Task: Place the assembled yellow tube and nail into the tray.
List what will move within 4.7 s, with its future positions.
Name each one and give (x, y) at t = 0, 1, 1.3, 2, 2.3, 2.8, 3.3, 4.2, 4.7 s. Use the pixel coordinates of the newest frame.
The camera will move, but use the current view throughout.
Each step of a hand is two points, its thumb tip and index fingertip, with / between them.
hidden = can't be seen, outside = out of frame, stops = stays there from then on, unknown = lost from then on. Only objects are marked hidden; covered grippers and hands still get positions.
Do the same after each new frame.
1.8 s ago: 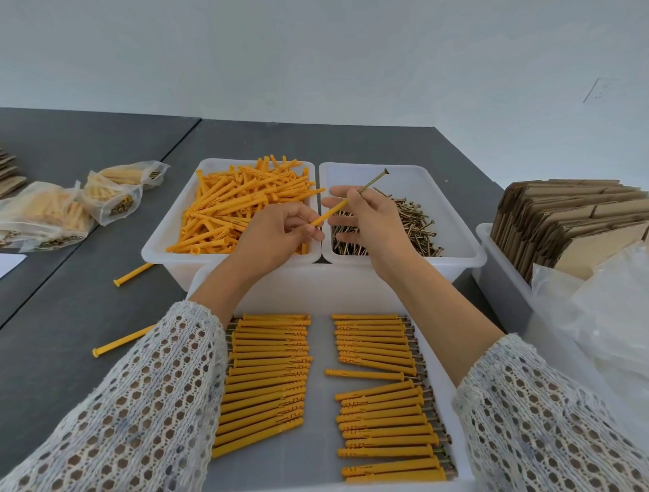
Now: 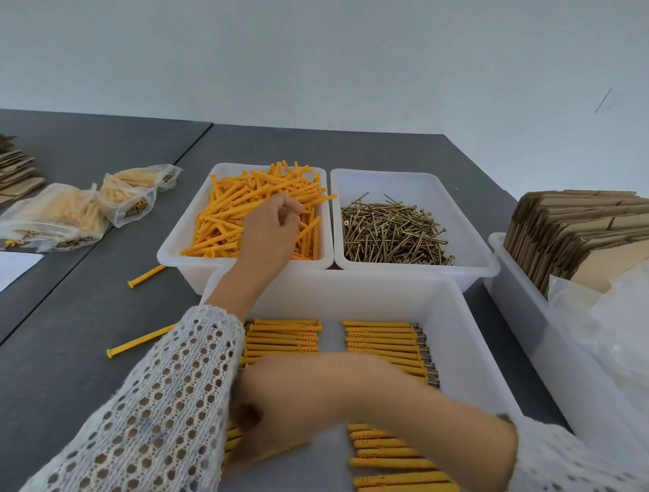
yellow plastic tube: hidden (328, 215) (331, 226) (325, 230) (326, 229) (333, 237) (333, 236) (333, 231) (329, 220)
long metal nail: hidden hidden (390, 244) (386, 208) (385, 208) (391, 209) (378, 209) (356, 214) (336, 189)

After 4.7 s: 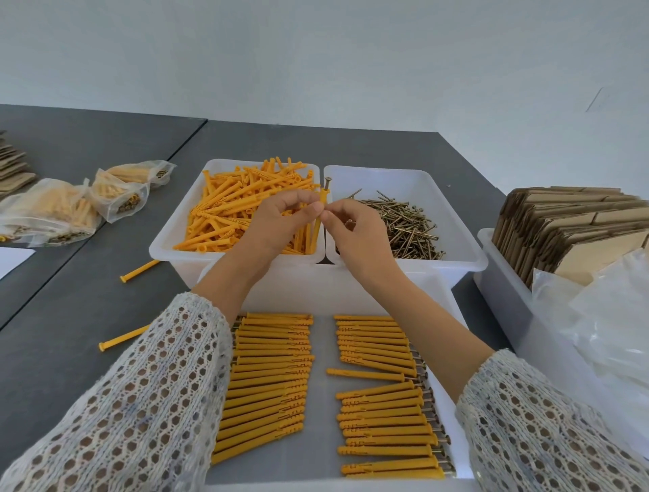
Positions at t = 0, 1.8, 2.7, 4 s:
yellow plastic tube: (320, 215) (264, 462) stops
long metal nail: hidden hidden (360, 249) (355, 197)
left hand: (320, 204)/(323, 203) (287, 205)/(302, 210) (285, 242)/(280, 254) (316, 222)/(307, 235)
right hand: (324, 211)/(318, 216) (247, 379)/(271, 374) (356, 244)/(355, 252) (381, 181)/(359, 192)

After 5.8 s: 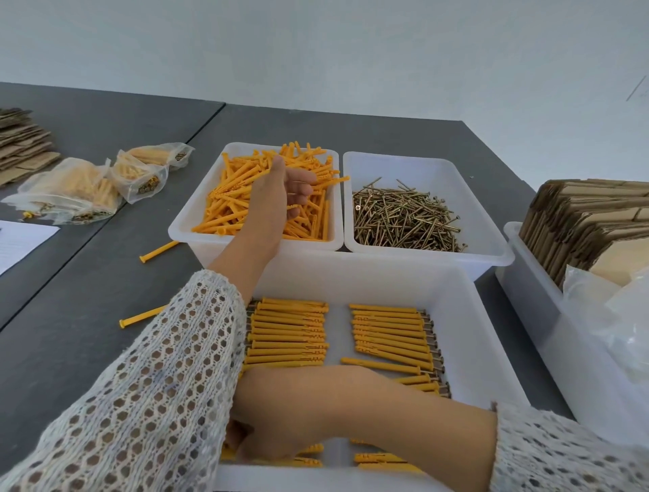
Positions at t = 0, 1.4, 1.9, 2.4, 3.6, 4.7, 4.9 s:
yellow plastic tube: hidden hidden hidden (323, 209) (352, 207) (354, 198) (368, 219)
long metal nail: hidden hidden hidden (415, 222) (394, 182) (382, 176) (401, 184)

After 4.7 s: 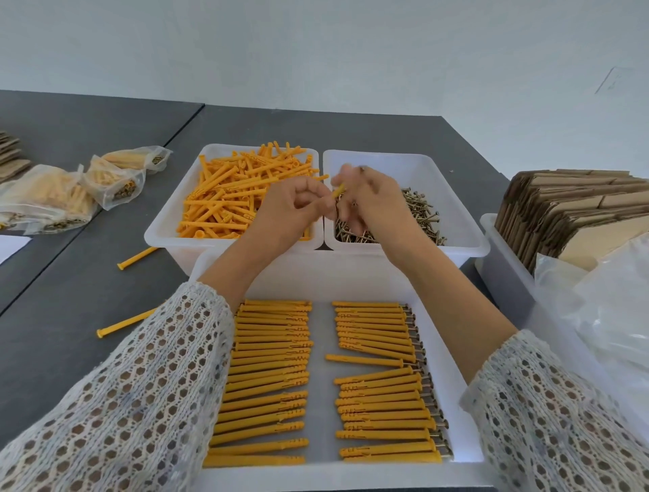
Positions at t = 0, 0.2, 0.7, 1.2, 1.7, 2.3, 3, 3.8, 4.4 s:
yellow plastic tube: (332, 196) (345, 217) (388, 414) (406, 434) (401, 436) stops
long metal nail: (357, 173) (375, 180) (439, 422) (451, 450) stops
yellow plastic tube: hidden hidden hidden hidden hidden hidden (305, 204) (338, 191) (346, 190)
left hand: (332, 199)/(332, 203) (350, 215)/(350, 229) (396, 413)/(389, 413) (426, 416)/(414, 411) (391, 247)/(400, 258) (288, 221)/(282, 221) (299, 209)/(309, 196) (343, 193)/(343, 194) (335, 196)/(330, 195)
right hand: (348, 162)/(336, 189) (446, 163)/(411, 176) (432, 200)/(412, 194) (424, 199)/(404, 196) (378, 226)/(382, 233) (355, 227)/(383, 237) (407, 179)/(400, 194) (387, 171)/(378, 178) (389, 173)/(378, 181)

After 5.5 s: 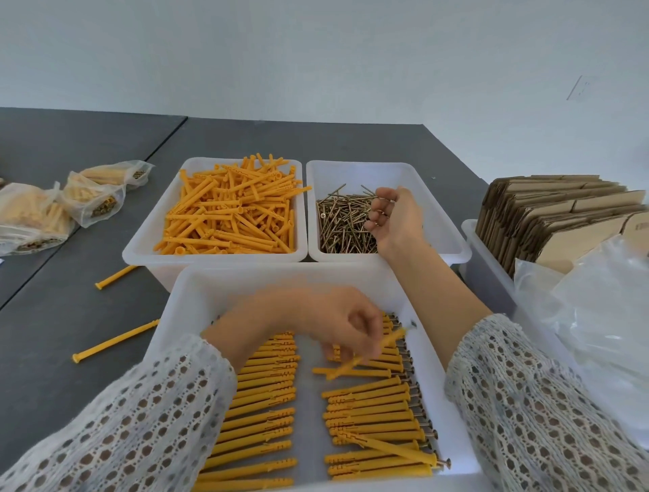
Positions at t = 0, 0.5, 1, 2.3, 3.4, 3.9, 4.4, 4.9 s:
yellow plastic tube: (365, 353) (372, 392) (380, 432) stops
long metal nail: (409, 327) (420, 374) (432, 422) stops
yellow plastic tube: hidden hidden hidden hidden (276, 201) (303, 210) (302, 207) (299, 203)
long metal nail: hidden hidden hidden hidden hidden hidden (337, 246) (347, 198)

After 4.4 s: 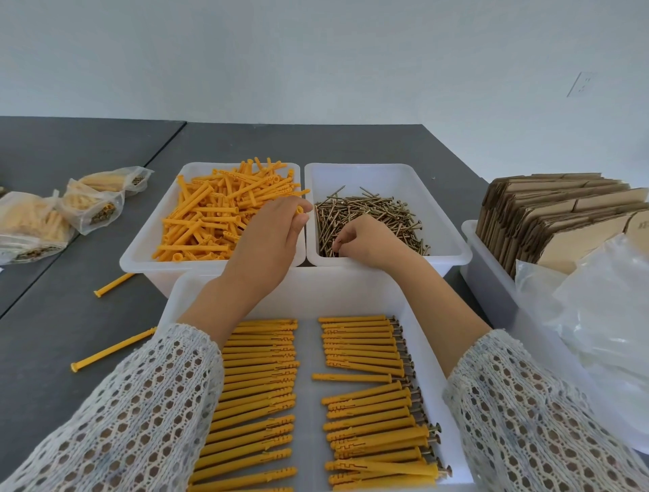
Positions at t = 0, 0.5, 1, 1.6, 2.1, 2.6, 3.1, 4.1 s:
yellow plastic tube: (299, 211) (296, 208) (293, 231) (304, 216) (310, 219) (348, 254) (402, 381) (387, 420)
long metal nail: (336, 250) (344, 201) (319, 210) (343, 196) (319, 219) (365, 294) (417, 379) (428, 411)
left hand: (304, 212)/(308, 209) (298, 207)/(300, 225) (295, 206)/(289, 232) (306, 214)/(303, 238) (303, 210)/(307, 232) (357, 250)/(336, 269) (404, 371)/(379, 370) (421, 415)/(412, 398)
right hand: (341, 248)/(335, 254) (346, 191)/(339, 217) (337, 183)/(313, 209) (359, 180)/(335, 194) (317, 196)/(299, 205) (382, 202)/(362, 198) (385, 212)/(368, 203) (384, 212)/(366, 204)

